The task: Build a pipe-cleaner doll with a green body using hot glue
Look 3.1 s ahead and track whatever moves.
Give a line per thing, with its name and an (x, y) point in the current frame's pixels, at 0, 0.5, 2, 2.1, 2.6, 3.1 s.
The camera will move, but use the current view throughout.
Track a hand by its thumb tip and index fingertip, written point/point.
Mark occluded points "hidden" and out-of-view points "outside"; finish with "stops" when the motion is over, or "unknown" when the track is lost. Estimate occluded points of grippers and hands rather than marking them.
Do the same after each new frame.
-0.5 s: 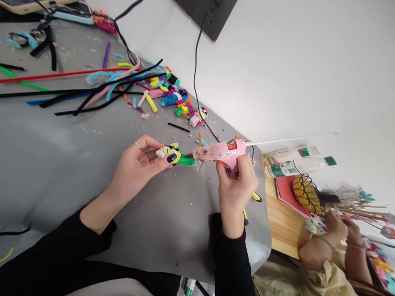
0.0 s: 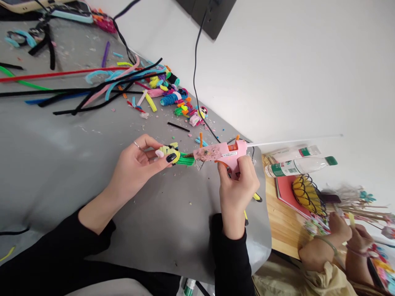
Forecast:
pink hot glue gun: (223, 153) (225, 154) (238, 157) stops
green and yellow pipe-cleaner doll: (176, 156) (176, 156) (156, 138) (156, 138) (163, 144) (174, 153)
short orange pipe-cleaner piece: (201, 139) (201, 139) hidden hidden (186, 146) (199, 161)
left hand: (174, 157)/(161, 152) (172, 155)/(160, 152) (146, 134)/(139, 133) (146, 133)/(139, 133) (156, 141)/(148, 137) (172, 153)/(162, 146)
right hand: (226, 161)/(232, 176) (227, 162)/(232, 175) (180, 147)/(177, 147) (181, 147)/(179, 146) (194, 151)/(189, 147) (204, 163)/(197, 155)

